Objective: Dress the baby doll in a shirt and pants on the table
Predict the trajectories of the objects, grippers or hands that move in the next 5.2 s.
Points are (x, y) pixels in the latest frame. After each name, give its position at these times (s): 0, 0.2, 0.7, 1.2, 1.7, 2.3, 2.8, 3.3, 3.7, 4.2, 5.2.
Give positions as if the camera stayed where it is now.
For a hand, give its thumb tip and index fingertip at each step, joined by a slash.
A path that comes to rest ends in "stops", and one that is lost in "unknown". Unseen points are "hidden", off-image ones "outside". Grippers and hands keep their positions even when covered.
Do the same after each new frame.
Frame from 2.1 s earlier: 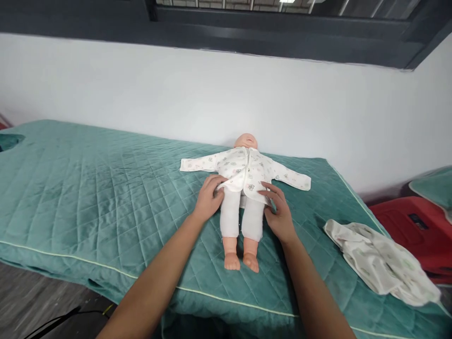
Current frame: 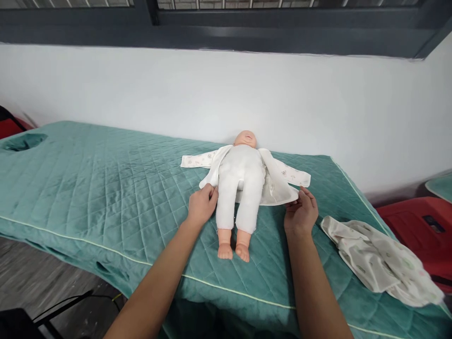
white patterned baby pants: (379, 259) (379, 259) (379, 259) (379, 259) (378, 248) (286, 265) (216, 209) hidden hidden hidden hidden
left hand: (216, 189)/(211, 198) (217, 189)/(212, 198) (217, 188)/(214, 193) (213, 186)/(210, 191) (208, 186)/(204, 193) (231, 229)/(232, 237) (203, 213)/(206, 199) (205, 130)/(189, 88) unknown
right hand: (299, 191)/(301, 189) (300, 191)/(303, 190) (297, 192)/(298, 193) (291, 226)/(293, 222) (353, 257)/(356, 248) (296, 225)/(287, 218) (260, 177)/(237, 168) (319, 240)/(298, 130) unknown

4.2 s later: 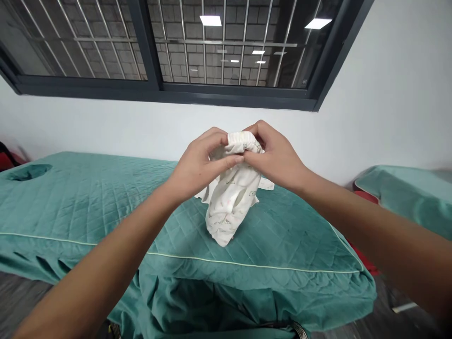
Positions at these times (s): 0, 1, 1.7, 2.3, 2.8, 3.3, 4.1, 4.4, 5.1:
white patterned baby pants: (232, 188) (215, 195) (219, 202) (218, 197) (218, 202) (210, 205) (216, 237) (218, 245) (218, 234)
left hand: (242, 160)/(237, 152) (226, 147)/(224, 152) (230, 163)/(233, 167) (218, 163)/(224, 159) (222, 182)/(228, 173) (216, 183)/(227, 178) unknown
right hand: (240, 152)/(242, 141) (220, 185)/(227, 188) (225, 192)/(227, 194) (230, 190)/(225, 190) (230, 160)/(221, 167) (222, 160)/(218, 161) (231, 225)/(227, 223) (230, 232)/(227, 226) (238, 222)/(241, 226)

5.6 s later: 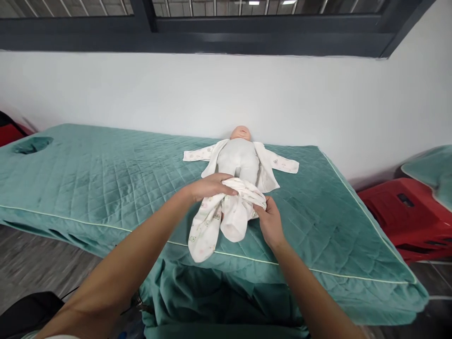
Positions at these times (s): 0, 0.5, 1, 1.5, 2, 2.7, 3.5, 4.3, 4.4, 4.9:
white patterned baby pants: (226, 213) (231, 200) (228, 198) (223, 195) (224, 198) (226, 195) (230, 206) (239, 223) (238, 223) (233, 219)
left hand: (240, 196)/(242, 189) (243, 181)/(240, 178) (223, 179)/(223, 178) (218, 176)/(219, 178) (219, 178)/(215, 176) (222, 186)/(225, 180) (223, 188)/(227, 193) (225, 226)/(223, 233) (218, 224)/(216, 232) (215, 203)/(211, 211)
right hand: (253, 203)/(257, 202) (258, 187)/(260, 186) (252, 187)/(254, 178) (220, 181)/(226, 180) (221, 174)/(226, 176) (226, 174)/(233, 174) (226, 191)/(228, 187) (233, 200)/(233, 199) (232, 202)/(234, 199) (226, 199)/(232, 198)

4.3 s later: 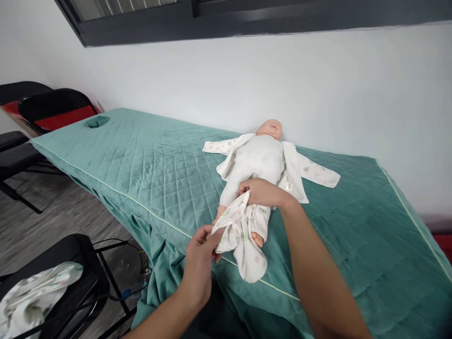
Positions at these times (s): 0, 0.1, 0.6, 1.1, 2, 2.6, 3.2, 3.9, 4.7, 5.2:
white patterned baby shirt: (292, 167) (292, 167) (292, 167) (292, 167) (292, 167) (292, 167) (292, 167) (292, 167) (292, 167) (290, 152)
white patterned baby pants: (243, 229) (241, 228) (237, 222) (234, 215) (237, 212) (235, 201) (236, 205) (241, 201) stops
left hand: (225, 227)/(222, 234) (218, 223)/(215, 230) (221, 199)/(216, 207) (225, 174)/(222, 184) (221, 205)/(223, 209) (221, 169)/(219, 174) (217, 201)/(217, 209) (228, 178)/(228, 184) (224, 169)/(224, 176) (239, 143)/(237, 145)
right hand: (242, 202)/(243, 200) (241, 203)/(244, 200) (234, 198)/(242, 198) (235, 191)/(237, 193) (240, 191)/(245, 190) (243, 186)/(243, 184) (239, 188)/(238, 181) (246, 183)/(243, 180) (245, 175)/(244, 170) (284, 155)/(285, 157)

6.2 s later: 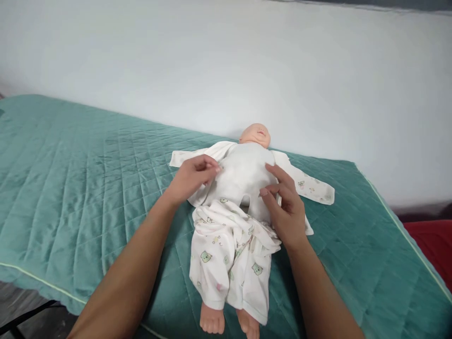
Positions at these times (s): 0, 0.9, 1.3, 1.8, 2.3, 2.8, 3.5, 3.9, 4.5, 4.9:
white patterned baby pants: (233, 252) (231, 262) (230, 263) (230, 258) (230, 246) (234, 236) (231, 240) (230, 231) (233, 233) (235, 232)
left hand: (218, 169)/(216, 171) (218, 232)/(220, 228) (218, 235)/(222, 233) (229, 218)/(226, 218) (232, 195)/(222, 196) (215, 171)/(207, 174) (242, 193)/(237, 186) (216, 171)/(211, 170) (224, 181)/(215, 182) (215, 166)/(209, 175)
right hand: (262, 190)/(261, 196) (242, 210)/(254, 226) (243, 209)/(253, 226) (241, 210)/(246, 221) (249, 207)/(254, 217) (271, 192)/(275, 206) (262, 190)/(261, 187) (262, 188)/(264, 190) (275, 185)/(280, 181) (277, 182)/(284, 181)

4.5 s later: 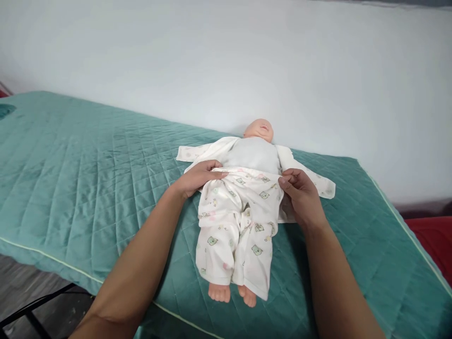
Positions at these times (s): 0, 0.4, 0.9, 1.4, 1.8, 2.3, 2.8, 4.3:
left hand: (230, 174)/(221, 174) (221, 159)/(215, 168) (226, 176)/(225, 171) (227, 179)/(225, 177) (223, 167)/(219, 168) (225, 170)/(225, 171) (225, 176)/(230, 171) (224, 166)/(226, 169)
right hand: (279, 178)/(283, 174) (281, 175)/(287, 174) (276, 190)/(277, 183) (275, 188)/(276, 182) (275, 186)/(276, 181) (275, 185)/(276, 182) (269, 186)/(271, 181) (277, 181)/(274, 176)

